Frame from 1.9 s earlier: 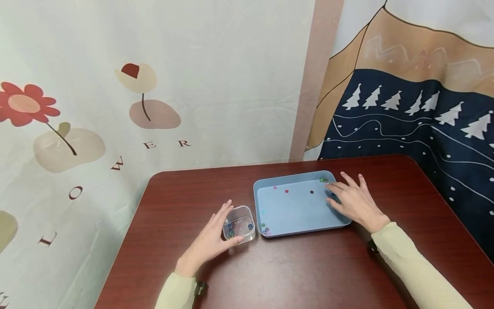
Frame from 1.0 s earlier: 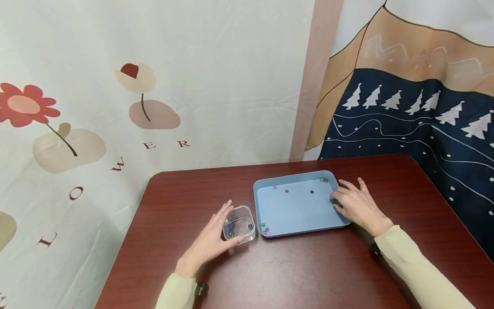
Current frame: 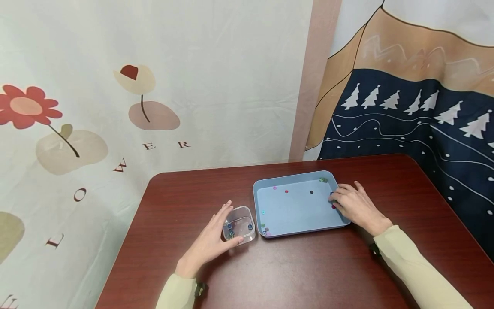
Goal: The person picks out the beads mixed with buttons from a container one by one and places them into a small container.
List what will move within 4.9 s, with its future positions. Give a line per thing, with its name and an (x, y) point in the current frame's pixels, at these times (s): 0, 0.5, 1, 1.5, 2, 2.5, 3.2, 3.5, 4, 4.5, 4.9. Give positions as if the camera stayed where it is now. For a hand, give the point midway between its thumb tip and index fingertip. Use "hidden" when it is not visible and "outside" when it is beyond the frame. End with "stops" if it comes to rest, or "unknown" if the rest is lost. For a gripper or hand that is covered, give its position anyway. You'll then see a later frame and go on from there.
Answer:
green bead: (333, 202) (332, 199) (326, 197) (306, 199) (287, 203) (265, 207) (248, 219) (246, 218) (245, 218) (237, 222) (237, 222)
right hand: (327, 204) (327, 199) (320, 199) (299, 201) (279, 206) (257, 211) (238, 220) (238, 219) (238, 218) (245, 216) (271, 207)

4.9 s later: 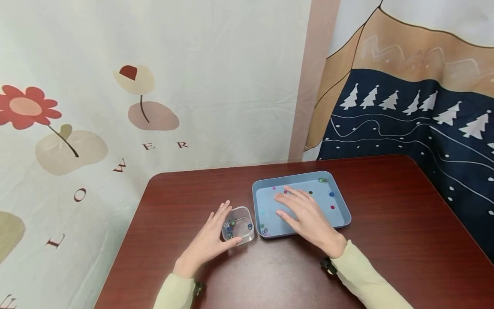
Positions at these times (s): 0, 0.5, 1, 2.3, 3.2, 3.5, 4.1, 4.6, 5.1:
blue bead: (332, 194) hidden hidden hidden (329, 195) (328, 195) (329, 190) (319, 192) (297, 200)
right hand: (269, 207) (299, 200) (314, 198) (323, 198) (324, 198) (324, 198) (324, 194) (313, 195) (291, 203)

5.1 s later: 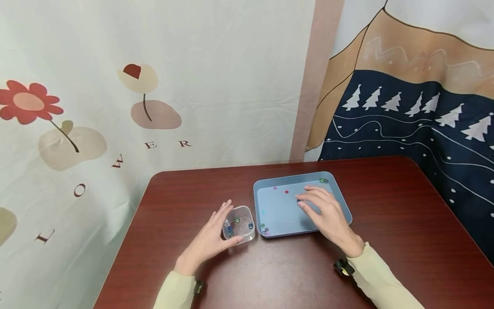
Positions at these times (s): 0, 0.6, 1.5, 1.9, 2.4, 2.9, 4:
blue bead: (299, 200) (270, 212) (246, 217) stops
right hand: (292, 203) (263, 215) (240, 219) (237, 219) (239, 218) (261, 207) (312, 188)

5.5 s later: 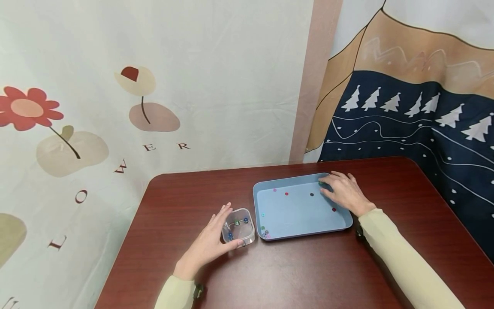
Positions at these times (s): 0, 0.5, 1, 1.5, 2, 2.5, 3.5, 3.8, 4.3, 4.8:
light green bead: (320, 182) (318, 187) (318, 189) (320, 191) (324, 187) (320, 183) (290, 197) (276, 204) (259, 210) (247, 219)
right hand: (314, 186) (312, 189) (313, 192) (314, 192) (318, 188) (315, 185) (283, 199) (269, 206) (252, 213) (241, 222)

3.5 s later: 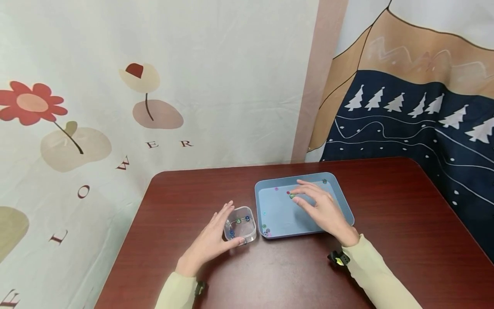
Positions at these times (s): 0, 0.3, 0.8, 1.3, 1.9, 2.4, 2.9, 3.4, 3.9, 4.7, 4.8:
light green bead: (292, 196) (278, 202) (261, 208) (249, 217) (244, 221) (247, 221) (251, 225) stops
right hand: (285, 198) (271, 205) (254, 211) (243, 220) (238, 223) (239, 222) (249, 218) (276, 208) (310, 188) (327, 181) (327, 182)

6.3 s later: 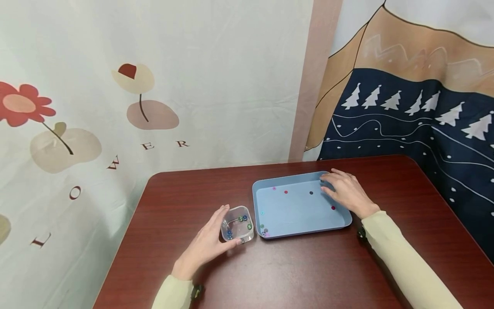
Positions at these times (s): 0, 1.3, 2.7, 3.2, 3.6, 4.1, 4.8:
dark green bead: (323, 180) (322, 183) (324, 187) (324, 185) (314, 190) (293, 198) (250, 216)
right hand: (316, 185) (316, 186) (317, 189) (318, 188) (309, 193) (285, 201) (244, 219)

